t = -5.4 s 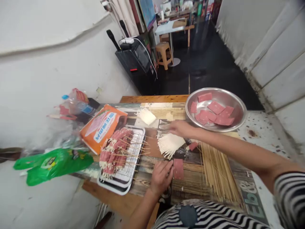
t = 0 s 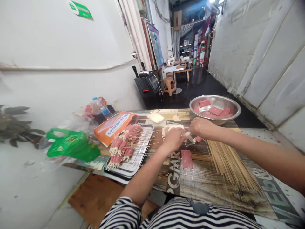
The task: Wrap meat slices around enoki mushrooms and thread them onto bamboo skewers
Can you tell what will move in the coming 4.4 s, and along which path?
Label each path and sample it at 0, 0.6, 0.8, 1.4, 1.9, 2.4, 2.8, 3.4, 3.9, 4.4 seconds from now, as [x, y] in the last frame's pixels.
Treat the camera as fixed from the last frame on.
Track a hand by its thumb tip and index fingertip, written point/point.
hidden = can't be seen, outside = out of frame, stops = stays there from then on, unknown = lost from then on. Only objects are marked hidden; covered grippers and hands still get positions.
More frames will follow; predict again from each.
thin tuft of enoki strands: [187, 135] [189, 134] [187, 134] [188, 134] [188, 141] [187, 158] [187, 162] [187, 162] hidden hidden
left hand: [187, 135]/[186, 136] [188, 135]/[187, 144] [186, 136]/[187, 142] [189, 133]/[190, 136] [188, 140]/[192, 139] [187, 159]/[187, 158] [186, 164]/[188, 165] [188, 169]/[188, 165] [184, 164]/[189, 162] [186, 165]/[187, 163]
right hand: [192, 133]/[195, 134] [193, 134]/[196, 133] [189, 134]/[191, 134] [188, 135]/[193, 141] [188, 140]/[187, 142] [189, 159]/[188, 161] [192, 166]/[186, 165] [190, 167]/[186, 166] [188, 160]/[191, 165] [187, 161]/[190, 165]

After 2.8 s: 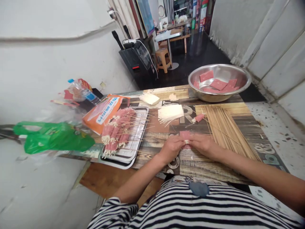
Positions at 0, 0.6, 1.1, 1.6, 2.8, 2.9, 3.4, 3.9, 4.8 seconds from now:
left hand: [185, 144]/[187, 145] [187, 148]/[188, 145] [184, 145]/[189, 142] [185, 145]/[186, 143] [185, 144]/[185, 142] [185, 143]/[185, 142] [186, 141]/[184, 144] [185, 142]/[185, 139] [183, 141]/[184, 138]
right hand: [191, 145]/[186, 145] [189, 147]/[186, 145] [187, 140]/[190, 145] [186, 141]/[189, 144] [184, 141]/[183, 143] [184, 139]/[182, 142] [184, 139]/[182, 141] [185, 140]/[186, 143] [183, 139]/[185, 141]

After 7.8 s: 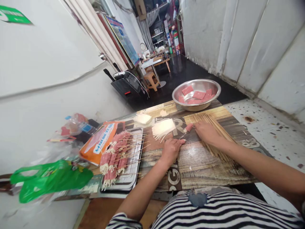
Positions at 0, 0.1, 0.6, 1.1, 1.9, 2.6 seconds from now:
bamboo skewer with meat-enoki roll: [189, 128] [188, 128] [190, 151] [195, 157] [192, 154] [190, 152]
right hand: [196, 128]/[193, 129] [197, 128]/[193, 129] [201, 153]/[198, 156] [207, 161]/[204, 162] [202, 160]/[201, 161] [200, 158]/[198, 161]

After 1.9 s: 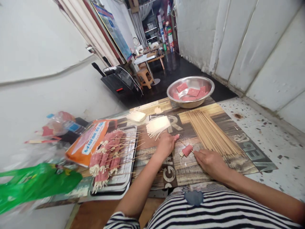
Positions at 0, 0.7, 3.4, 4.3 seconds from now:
pink meat slice: [176, 137] [176, 137] [180, 129] [180, 129]
bamboo skewer with meat-enoki roll: [187, 150] [184, 149] [184, 130] [184, 130]
pink meat slice: hidden hidden [190, 96] [183, 151]
left hand: [179, 137]/[176, 144] [179, 136]/[175, 144] [172, 137]/[174, 132] [162, 137]/[165, 134]
right hand: [196, 156]/[195, 156] [194, 154]/[193, 157] [184, 93]/[188, 95] unknown

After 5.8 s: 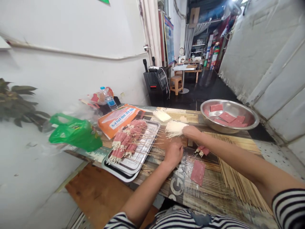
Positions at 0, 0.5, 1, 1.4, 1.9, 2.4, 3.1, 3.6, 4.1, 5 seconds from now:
thin tuft of enoki strands: hidden hidden hidden [185, 133] [184, 131] [188, 136] [189, 136] [195, 134] [198, 153] [195, 173]
left hand: [181, 147]/[183, 149] [180, 144]/[182, 146] [185, 135]/[184, 136] [183, 132]/[182, 135] [187, 134]/[185, 139] [186, 138]/[182, 143] [187, 136]/[184, 142] [194, 136]/[198, 140] [202, 155]/[203, 155] [193, 179]/[198, 179]

